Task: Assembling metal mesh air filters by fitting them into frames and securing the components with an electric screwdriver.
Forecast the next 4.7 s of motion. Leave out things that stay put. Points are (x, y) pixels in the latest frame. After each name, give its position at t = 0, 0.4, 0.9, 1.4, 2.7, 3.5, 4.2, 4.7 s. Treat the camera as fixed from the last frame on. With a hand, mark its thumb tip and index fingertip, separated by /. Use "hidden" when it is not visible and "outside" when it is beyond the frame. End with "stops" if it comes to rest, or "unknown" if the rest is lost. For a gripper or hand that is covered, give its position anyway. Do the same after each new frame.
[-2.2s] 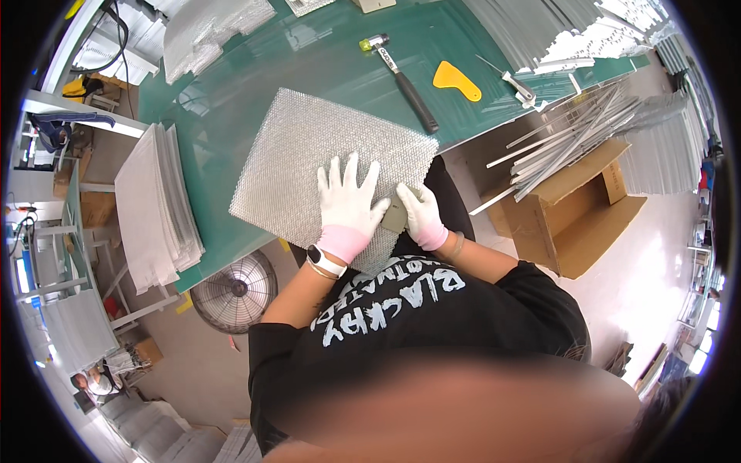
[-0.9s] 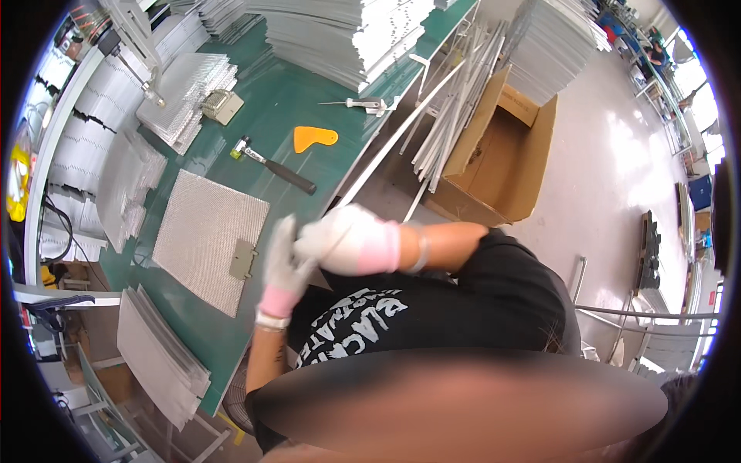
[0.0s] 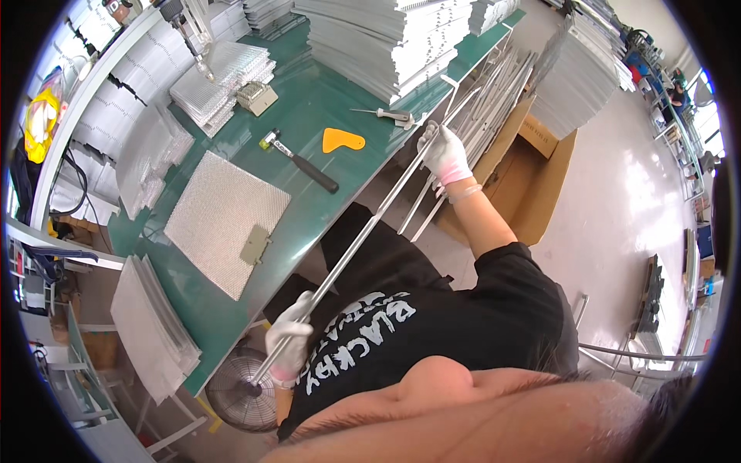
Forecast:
silver metal mesh sheet: (227, 220) (227, 220) (227, 220) (227, 220) (210, 228) (136, 213) (87, 144) (159, 194)
beige plastic latch: (255, 244) (255, 244) (255, 244) (255, 244) (247, 249) (230, 274) (170, 207) (233, 243)
aluminium frame strip: (365, 231) (340, 270) (349, 241) (342, 257) (333, 228) (330, 248) (251, 264) (260, 264)
left hand: (304, 337)/(306, 330) (166, 398)/(184, 367) (222, 323)/(247, 316) (297, 266)/(308, 253) (214, 294)/(207, 281) (189, 346)/(175, 332) (137, 279)/(126, 270) (200, 289)/(184, 271)
right hand: (441, 126)/(431, 123) (484, 98)/(472, 98) (258, 147)/(259, 155) (299, 245)/(297, 239) (265, 201)/(265, 201) (275, 198)/(247, 176) (214, 140)/(205, 121) (263, 180)/(247, 164)

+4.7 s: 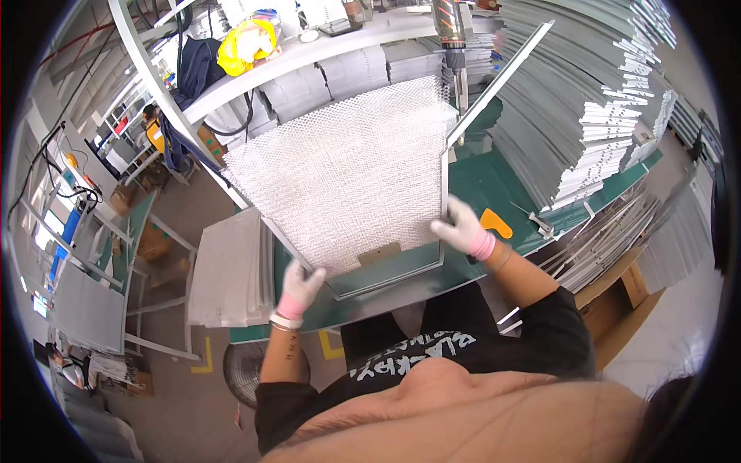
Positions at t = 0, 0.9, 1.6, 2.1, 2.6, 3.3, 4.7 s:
silver metal mesh sheet: (350, 179) (360, 220) (371, 257) (381, 261) (371, 217) (367, 204) (350, 203)
beige plastic latch: (379, 253) (385, 273) (378, 267) hidden hidden hidden (378, 260)
aluminium frame strip: (391, 281) (391, 277) (390, 265) (401, 264) (408, 257) (485, 164) (380, 266)
left hand: (321, 269)/(315, 247) (316, 265)/(302, 239) (359, 315)/(370, 296) (385, 310)/(396, 285) (388, 280)/(389, 270) (311, 267)/(308, 265) (319, 273)/(303, 246)
right hand: (435, 221)/(428, 202) (441, 206)/(433, 191) (506, 299)/(497, 286) (511, 305)/(499, 289) (482, 265)/(484, 265) (452, 194)/(448, 190) (443, 162)/(443, 169)

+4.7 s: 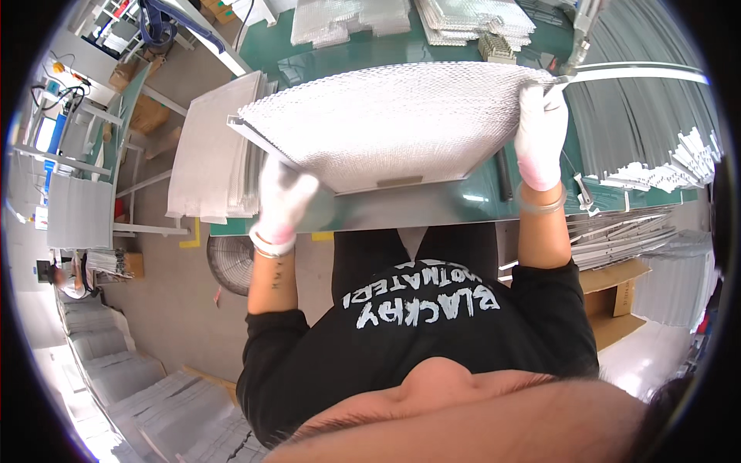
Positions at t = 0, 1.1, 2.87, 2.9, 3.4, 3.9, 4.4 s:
silver metal mesh sheet: (394, 125) (407, 258) (412, 257) (412, 257) (391, 229) (384, 139) (401, 115)
beige plastic latch: (399, 182) (391, 186) hidden hidden (372, 182) (391, 170) (413, 181)
aluminium frame strip: (399, 188) (391, 181) (543, 258) (542, 258) (376, 176) (394, 173) (417, 189)
yellow plastic scraper: (537, 163) (537, 163) (330, 190) (332, 194) (480, 120) hidden hidden
left hand: (317, 177)/(300, 137) (323, 207)/(328, 200) (296, 317)/(315, 290) (295, 316)/(314, 290) (292, 281)/(302, 258) (276, 163)/(273, 147) (269, 118)/(268, 100)
right hand: (521, 80)/(516, 88) (528, 290)/(521, 264) (340, 194)/(344, 190) (338, 196)/(343, 191) (485, 100)/(482, 91) (511, 110)/(508, 86) (509, 86)/(582, 37)

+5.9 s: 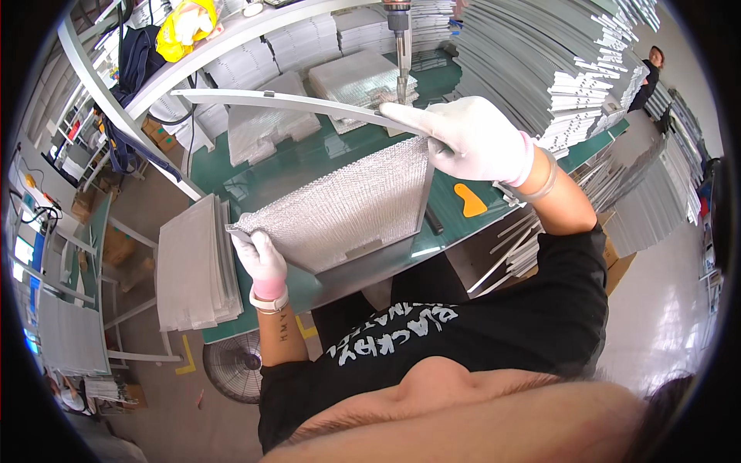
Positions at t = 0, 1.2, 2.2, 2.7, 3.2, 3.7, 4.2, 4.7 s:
silver metal mesh sheet: (345, 208) (337, 227) (327, 221) (292, 201) (283, 230) (288, 233) (288, 233) (316, 197)
beige plastic latch: (364, 248) (353, 253) (340, 258) (283, 258) (246, 241) (245, 245) (244, 245) (277, 191)
aluminium frame strip: (426, 191) (311, 201) (286, 187) (291, 147) (286, 199) (288, 202) (288, 205) (316, 169)
black-handled mallet: (433, 220) (433, 220) (433, 220) (433, 220) (455, 189) (474, 180) (456, 184) (440, 201)
electric screwdriver with screw feeder: (399, 25) (399, 25) (399, 25) (399, 25) (399, 25) (399, 25) (399, 25) (412, 50)
left hand: (253, 232)/(241, 211) (277, 227)/(242, 218) (253, 210)/(230, 196) (210, 180)/(202, 160) (397, 206)/(390, 158) (394, 194)/(368, 149) (399, 194)/(383, 170) (427, 199)/(417, 199)
right hand: (442, 139)/(389, 104) (383, 188)/(344, 184) (352, 177)/(304, 176) (427, 190)/(422, 171) (484, 227)/(476, 191) (517, 210)/(495, 174) (482, 213)/(467, 181) outside

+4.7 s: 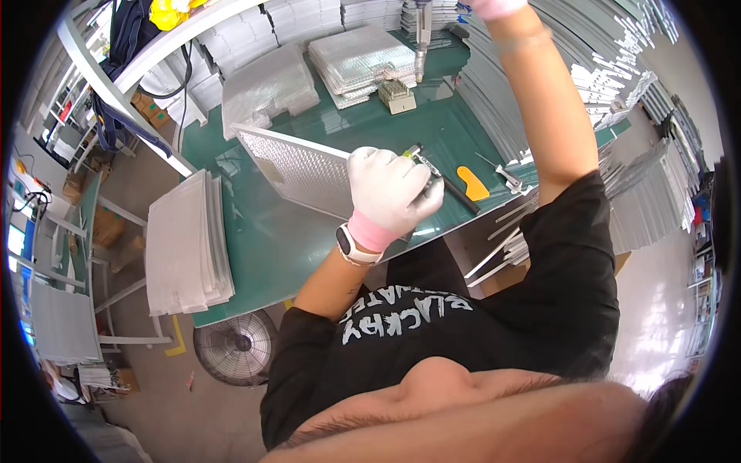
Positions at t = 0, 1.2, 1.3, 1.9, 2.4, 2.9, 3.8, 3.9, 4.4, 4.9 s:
silver metal mesh sheet: (313, 176) (301, 168) (300, 171) (295, 174) (285, 183) stops
beige plastic latch: (270, 170) (255, 158) (258, 157) (247, 169) (243, 177) (254, 175) stops
aluminium frame strip: (313, 146) (269, 122) (270, 124) (289, 140) (279, 156) (284, 157) (283, 152) (282, 153) stops
electric screwdriver with screw feeder: (423, 23) (330, 55) (339, 61) (338, 93) (368, 88) (379, 99) (404, 97) (423, 92) (398, 93) (442, 87)
left hand: (431, 180)/(421, 180) (412, 163)/(404, 149) (415, 167)/(408, 149) (418, 173)/(392, 173) (401, 185)/(389, 163) (395, 184)/(389, 169) (395, 184)/(388, 169) (390, 184)/(385, 169) (389, 181)/(388, 166) (406, 200)/(388, 175)
right hand: outside outside/(377, 8) outside outside outside (465, 49)/(428, 25) (463, 3)/(434, 2) outside (442, 31)/(422, 12) outside

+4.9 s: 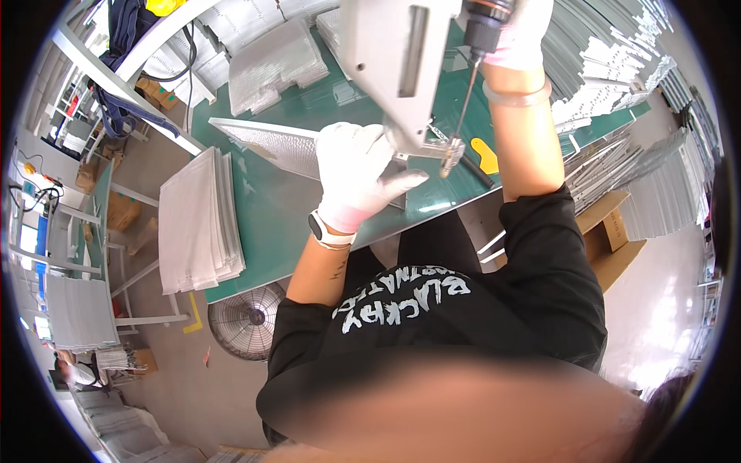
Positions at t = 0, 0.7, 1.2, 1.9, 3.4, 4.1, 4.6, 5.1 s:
silver metal mesh sheet: (289, 150) (295, 146) (311, 167) (303, 139) (333, 155) (355, 223) (401, 249) (413, 252)
beige plastic latch: (262, 150) (257, 143) hidden hidden (292, 127) (306, 185) hidden hidden
aluminium frame strip: (284, 128) (291, 120) (308, 176) (298, 124) (379, 171) (424, 237) (386, 224) (406, 238)
electric screwdriver with screw feeder: (428, 41) (340, 34) (299, 63) (257, 109) (333, 45) (379, 59) (359, 80) (337, 143)
left hand: (416, 173)/(397, 146) (412, 157)/(405, 139) (420, 157)/(414, 128) (408, 165)/(398, 145) (365, 205)/(350, 198) (314, 182)/(294, 177) (373, 233)/(360, 234) (387, 245)/(378, 235)
right hand: outside outside outside (232, 41)/(223, 65) outside outside outside (434, 70)/(397, 67)

